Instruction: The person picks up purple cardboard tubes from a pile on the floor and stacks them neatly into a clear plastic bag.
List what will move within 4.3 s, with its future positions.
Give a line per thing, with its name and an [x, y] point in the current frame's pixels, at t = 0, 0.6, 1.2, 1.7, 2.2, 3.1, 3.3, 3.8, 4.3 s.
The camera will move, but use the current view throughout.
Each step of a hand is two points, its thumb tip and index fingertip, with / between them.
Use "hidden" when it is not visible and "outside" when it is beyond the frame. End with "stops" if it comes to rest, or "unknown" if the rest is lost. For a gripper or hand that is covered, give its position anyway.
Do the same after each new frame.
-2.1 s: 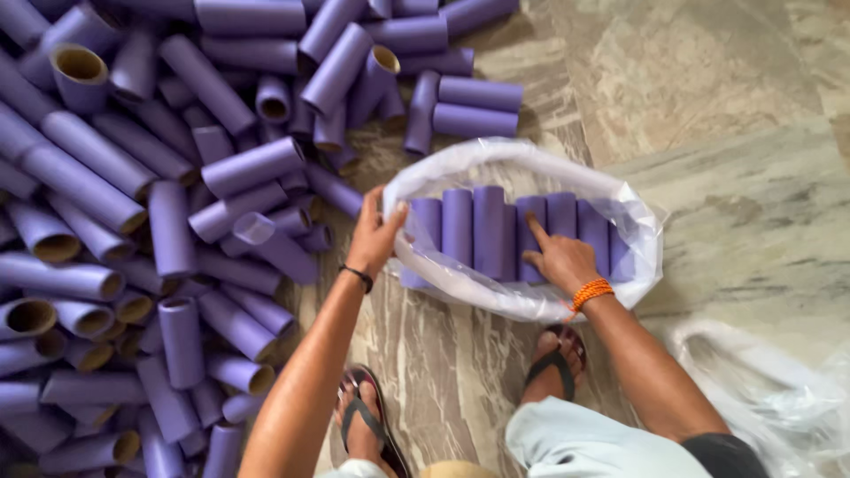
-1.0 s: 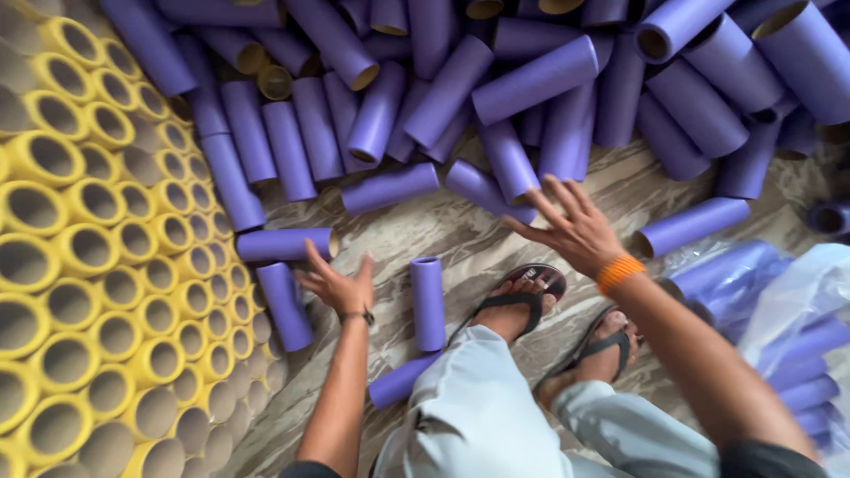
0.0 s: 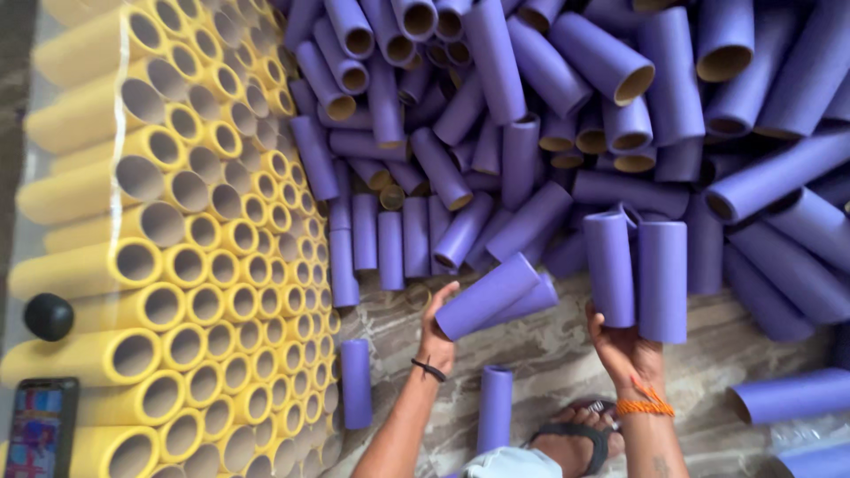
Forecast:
bunch of purple cardboard tubes: [489, 295] [468, 262] [472, 312] [484, 250] [521, 275] [523, 318] [654, 347] outside outside
bunch of purple cardboard tubes: [635, 275] [698, 285] [701, 346] [647, 272] [619, 305] [756, 445] outside outside outside
left hand: [457, 307]/[458, 291] [448, 287]/[453, 272] [435, 324]/[443, 316] [453, 286]/[454, 282] [500, 294]/[502, 289] [511, 330]/[527, 311] [580, 358]/[619, 338] outside outside
right hand: [660, 311]/[632, 292] [694, 314]/[697, 299] [720, 378]/[698, 350] [662, 312]/[653, 300] [628, 344]/[640, 338] [731, 458]/[716, 438] outside outside outside

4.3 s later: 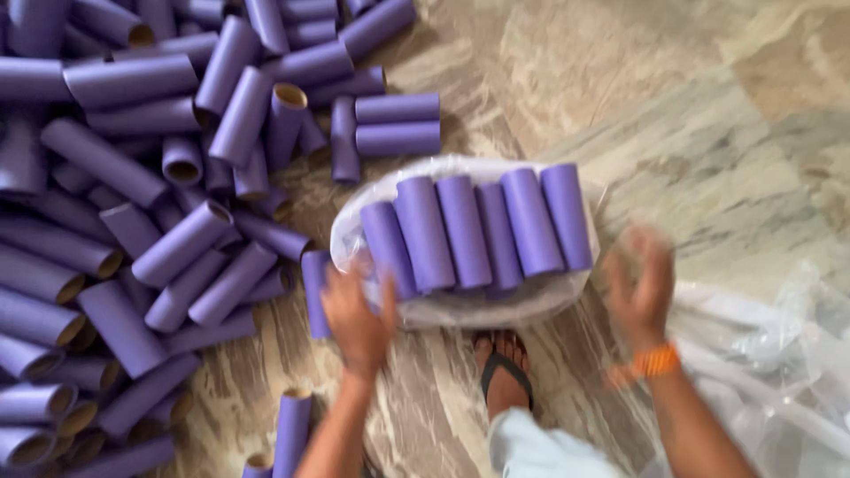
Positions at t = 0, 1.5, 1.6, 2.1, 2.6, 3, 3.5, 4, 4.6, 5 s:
clear plastic bag: [465, 246] [494, 251] [487, 242] [484, 259] [474, 246] [482, 247] [480, 235] [481, 227] [473, 224] [442, 245]
bunch of purple cardboard tubes: [422, 236] [422, 236] [434, 235] [436, 259] [420, 246] [418, 250] [418, 250] [418, 250] hidden hidden
bunch of purple cardboard tubes: hidden hidden hidden hidden hidden hidden hidden [278, 441] [278, 441] [253, 426]
left hand: [391, 279]/[362, 260] [383, 310]/[373, 256] [458, 306]/[472, 253] [592, 264]/[600, 233] [417, 279]/[441, 245] [608, 250]/[610, 230] [365, 267]/[343, 256] [283, 261]/[292, 252] [313, 236]/[301, 228] [249, 456]/[230, 431]
right hand: [606, 261]/[620, 242] [643, 211]/[641, 192] [619, 227]/[636, 197] [636, 249]/[637, 224] [623, 217]/[623, 198] [652, 233]/[666, 204] [595, 210]/[587, 183] [663, 166]/[650, 148] [613, 163]/[622, 165] [375, 384]/[351, 358]

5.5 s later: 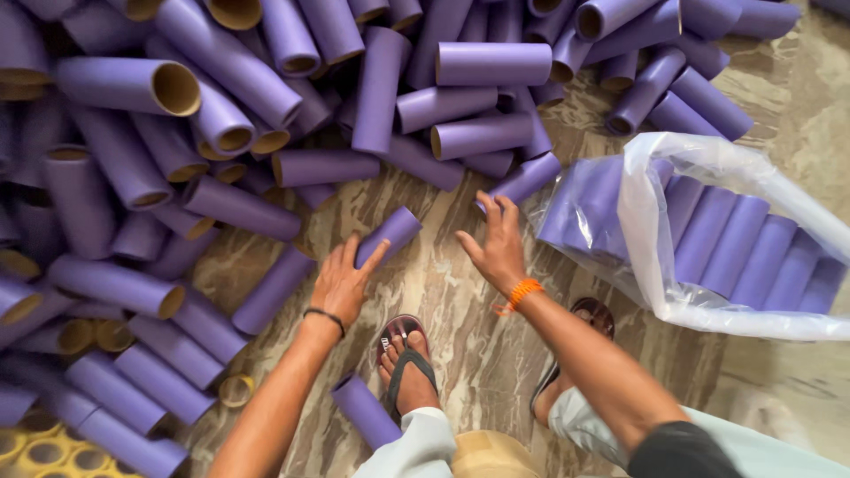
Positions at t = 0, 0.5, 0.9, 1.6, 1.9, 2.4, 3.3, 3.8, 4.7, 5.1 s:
clear plastic bag: [704, 236] [704, 236] [704, 236] [690, 257] [724, 226] [682, 257] [700, 258] [677, 242] [634, 230] [634, 230]
bunch of purple cardboard tubes: [388, 238] [388, 238] [388, 238] [388, 238] [388, 238] [388, 238] [388, 238] [388, 238] [426, 243] [331, 296]
bunch of purple cardboard tubes: [523, 181] [523, 181] [523, 181] [523, 181] [523, 181] [523, 181] hidden hidden [544, 176] [456, 240]
left hand: [359, 287]/[381, 245] [535, 246]/[537, 224] [537, 242]/[539, 220] [668, 171]/[648, 162] [622, 61]/[621, 55] [612, 256]/[616, 230] [650, 135]/[659, 143] [672, 181]/[650, 128] [408, 294]/[435, 268] [310, 325]/[296, 314]
right hand: [462, 240]/[481, 203] [549, 269]/[543, 253] [546, 276]/[543, 258] outside outside outside outside outside [502, 206]/[549, 159] [459, 262]/[457, 266]

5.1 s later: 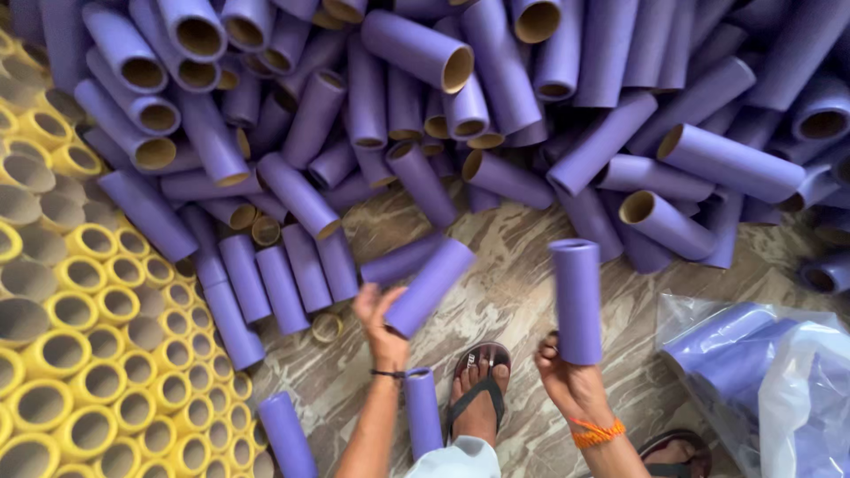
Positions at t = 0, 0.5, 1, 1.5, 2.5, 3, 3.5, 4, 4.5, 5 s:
clear plastic bag: [760, 378] [760, 378] [760, 378] [760, 378] [760, 378] [760, 378] [760, 378] [760, 378] [760, 378] [733, 419]
bunch of purple cardboard tubes: [429, 287] [422, 283] [469, 165] [469, 47] [354, 89] [344, 155] [403, 333] hidden outside outside
bunch of purple cardboard tubes: [576, 301] [374, 49] [688, 175] [605, 63] [502, 93] [508, 95] [619, 386] outside outside outside
left hand: [404, 302]/[399, 287] [378, 301]/[381, 285] [399, 200]/[415, 193] [437, 128]/[447, 122] [353, 158]/[344, 144] [332, 227]/[332, 205] [411, 339]/[412, 329] outside outside outside/[845, 323]
right hand: [569, 323]/[565, 326] [407, 87]/[402, 74] [717, 211]/[695, 184] [614, 103]/[586, 87] [496, 172]/[531, 139] [527, 187]/[528, 160] [581, 379]/[568, 372] outside outside outside

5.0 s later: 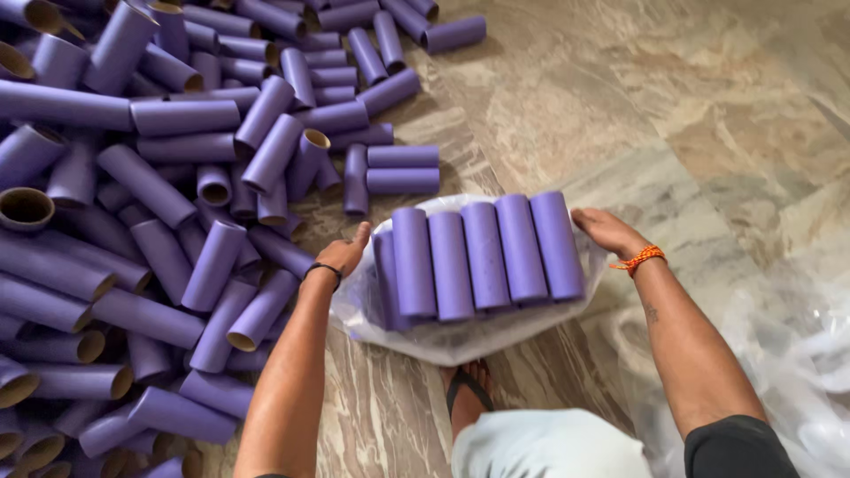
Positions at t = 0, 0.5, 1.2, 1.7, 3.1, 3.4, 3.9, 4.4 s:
clear plastic bag: [467, 279] [470, 261] [462, 246] [460, 245] [508, 231] [505, 240] [493, 244] [433, 294]
left hand: [372, 217]/[353, 233] [363, 210]/[351, 208] [291, 274]/[293, 268] [272, 258]/[277, 248] [341, 263]/[339, 241] [324, 277]/[327, 255] [332, 275]/[331, 251] [238, 470]/[198, 433]
right hand: [571, 208]/[567, 215] [575, 179]/[588, 179] [643, 222]/[650, 212] [657, 193]/[653, 186] [358, 303]/[346, 275] [440, 326]/[414, 277] [367, 344]/[353, 325] [303, 425]/[247, 379]

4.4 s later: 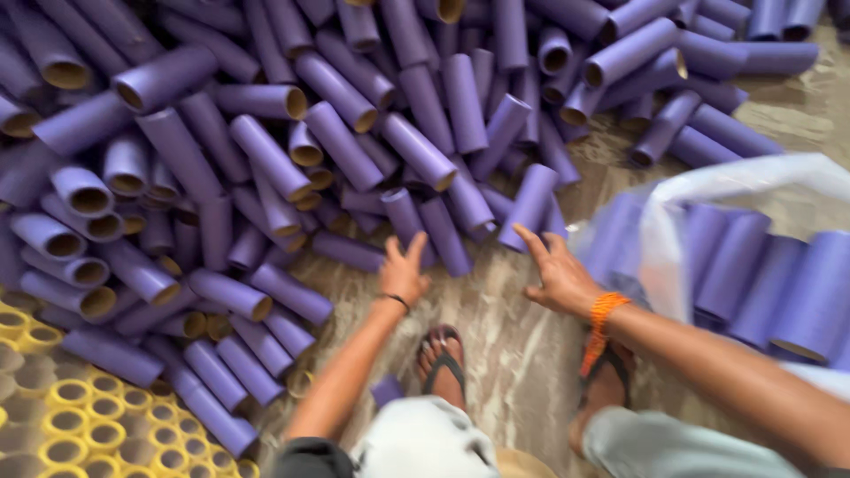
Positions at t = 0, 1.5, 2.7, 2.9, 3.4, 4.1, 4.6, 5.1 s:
bunch of purple cardboard tubes: [408, 226] [461, 247] [353, 253] [381, 234] [403, 224] [403, 259] [380, 303] [641, 263]
bunch of purple cardboard tubes: [527, 206] [539, 188] [532, 266] [515, 256] [510, 227] [472, 186] [503, 269] outside
left hand: [427, 278]/[424, 228] [448, 276]/[459, 265] [317, 287]/[326, 272] [350, 244]/[349, 233] [375, 239]/[372, 223] [386, 285]/[389, 280] [397, 309]/[407, 303] [589, 318]/[634, 292]
right hand: [524, 291]/[515, 221] [560, 204]/[549, 195] [553, 285]/[538, 279] [543, 278]/[530, 270] [535, 248]/[521, 240] [494, 217]/[491, 207] [495, 289]/[478, 281] outside

